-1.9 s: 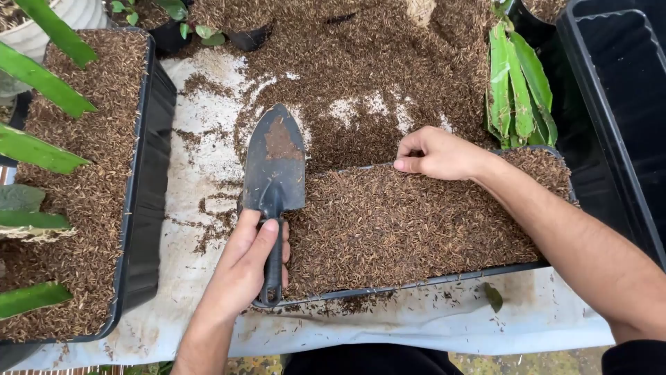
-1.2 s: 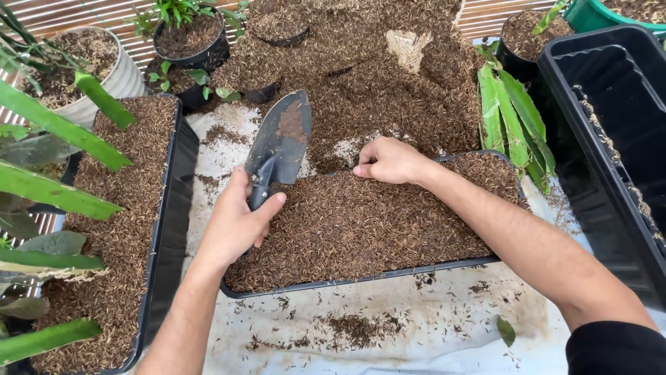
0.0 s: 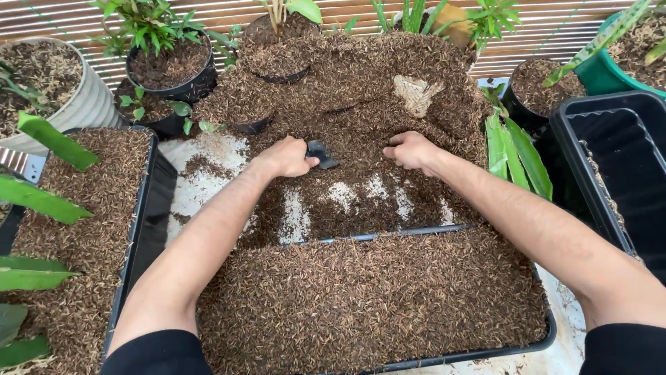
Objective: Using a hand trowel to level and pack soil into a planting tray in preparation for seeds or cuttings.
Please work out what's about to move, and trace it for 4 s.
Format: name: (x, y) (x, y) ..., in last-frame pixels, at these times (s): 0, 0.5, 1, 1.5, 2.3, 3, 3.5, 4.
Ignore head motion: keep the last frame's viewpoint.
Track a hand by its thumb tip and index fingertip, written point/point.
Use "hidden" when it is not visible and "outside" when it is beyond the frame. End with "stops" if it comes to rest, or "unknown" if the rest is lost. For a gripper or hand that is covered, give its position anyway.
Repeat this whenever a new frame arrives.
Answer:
dark metal hand trowel: (317, 154) (336, 156) (321, 193) (354, 261) (360, 232) (332, 254) (337, 240) (355, 256)
left hand: (320, 167)/(304, 168) (336, 168)/(316, 171) (323, 202)/(297, 213) (355, 284)/(330, 267) (345, 263)/(330, 237) (308, 277)/(298, 249) (305, 263)/(298, 235) (328, 278)/(323, 247)
right hand: (382, 150)/(392, 144) (387, 153)/(398, 136) (406, 194)/(420, 157) (449, 275)/(455, 239) (464, 260)/(458, 243) (482, 290)/(472, 282) (484, 300)/(476, 290) (484, 299)/(477, 291)

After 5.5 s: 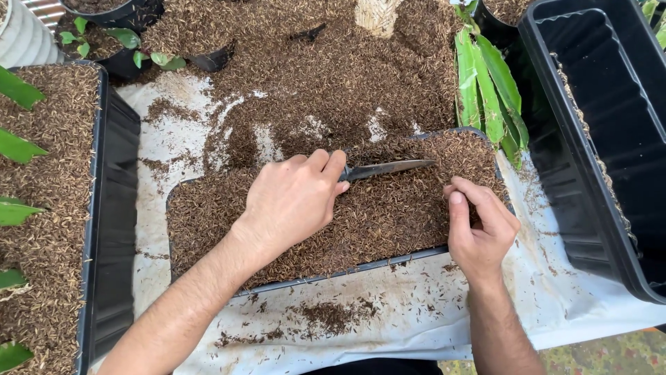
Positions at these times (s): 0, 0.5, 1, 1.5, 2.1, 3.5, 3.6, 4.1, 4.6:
dark metal hand trowel: (366, 171) (358, 184) (358, 193) (340, 177) (355, 156) (343, 176) (343, 176) (334, 164) (329, 173)
left hand: (341, 184)/(336, 161) (331, 197)/(326, 172) (329, 205)/(322, 184) (310, 190)/(301, 173) (319, 172)/(345, 150) (312, 183)/(330, 174) (314, 182)/(335, 172) (302, 175)/(323, 167) (298, 184)/(318, 173)

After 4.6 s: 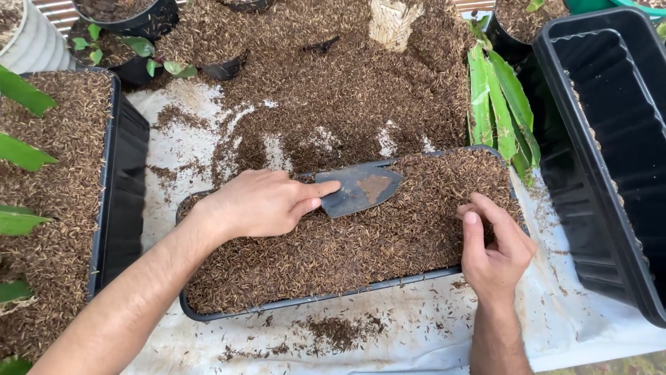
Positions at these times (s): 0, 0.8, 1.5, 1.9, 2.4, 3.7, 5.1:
dark metal hand trowel: (343, 191) (322, 199) (299, 206) (286, 211) (289, 220) (350, 216) (398, 184)
left hand: (312, 202)/(331, 190) (288, 210)/(311, 192) (269, 222)/(294, 201) (256, 225)/(283, 206) (256, 239)/(283, 213) (320, 231)/(344, 206) (371, 196)/(388, 177)

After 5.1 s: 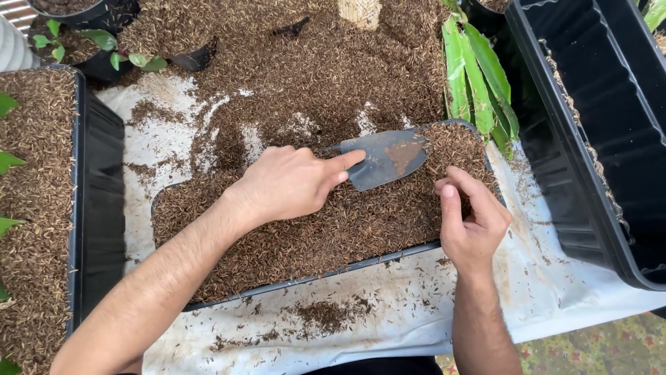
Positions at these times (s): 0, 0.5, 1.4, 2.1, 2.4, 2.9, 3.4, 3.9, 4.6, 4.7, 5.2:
dark metal hand trowel: (368, 161) (375, 171) (364, 188) (342, 210) (335, 213) (322, 218) (244, 110) (297, 115) (306, 69) (304, 68) (327, 176)
left hand: (341, 175)/(359, 156) (349, 177)/(364, 162) (338, 201)/(354, 180) (317, 227)/(334, 205) (308, 231)/(326, 208) (292, 235)/(316, 209) (223, 122)/(242, 111) (282, 119)/(292, 118) (289, 79)/(301, 72) (286, 78)/(299, 67) (302, 196)/(321, 169)
right hand: (449, 182)/(446, 168) (452, 180)/(449, 165) (450, 181)/(447, 166) (449, 182)/(446, 166) (451, 182)/(448, 168) (448, 181)/(444, 167) (418, 60)/(413, 48) (367, 67)/(366, 61) (360, 59)/(357, 41) (363, 52)/(359, 30) (403, 163)/(396, 125)

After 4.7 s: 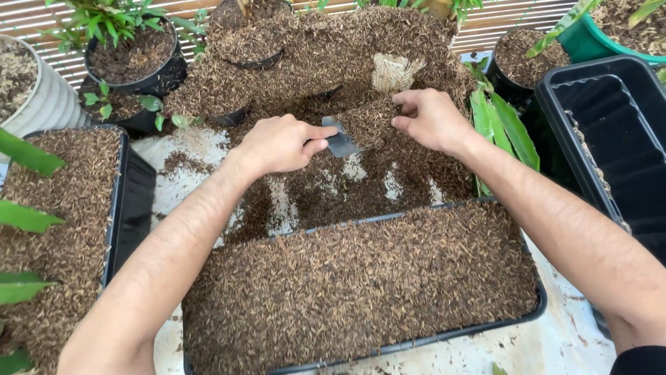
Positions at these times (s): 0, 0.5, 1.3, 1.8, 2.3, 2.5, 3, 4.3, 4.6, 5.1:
dark metal hand trowel: (341, 138) (367, 257) (373, 305) (351, 302) (340, 308) (339, 306) (339, 308) (340, 340) (372, 348) (385, 317)
left hand: (324, 147)/(335, 135) (341, 279)/(359, 248) (353, 329)/(368, 295) (325, 328)/(340, 295) (283, 331)/(333, 302) (272, 337)/(333, 306) (269, 331)/(322, 304) (256, 367)/(326, 338) (281, 361)/(361, 343) (308, 330)/(372, 311)
right hand: (397, 122)/(393, 101) (445, 249)/(438, 210) (462, 294)/(455, 268) (478, 279)/(474, 266) (485, 275)/(480, 265) (492, 273)/(489, 259) (496, 269)/(495, 257) (500, 271)/(497, 260) stops

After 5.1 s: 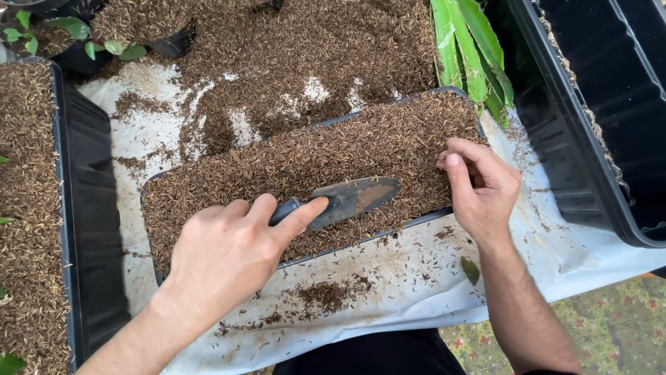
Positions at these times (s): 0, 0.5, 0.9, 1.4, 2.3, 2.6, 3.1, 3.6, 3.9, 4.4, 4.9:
dark metal hand trowel: (335, 204) (351, 182) (354, 166) (354, 154) (338, 187) (317, 199) (305, 210) (292, 216) (309, 218) (358, 210) (345, 217)
left hand: (261, 224)/(322, 199) (292, 204)/(336, 175) (328, 193)/(342, 159) (327, 179)/(342, 146) (310, 207)/(328, 182) (290, 226)/(307, 201) (275, 241)/(296, 205) (264, 248)/(281, 211) (275, 250)/(295, 213) (304, 229)/(347, 201) (313, 241)/(336, 207)

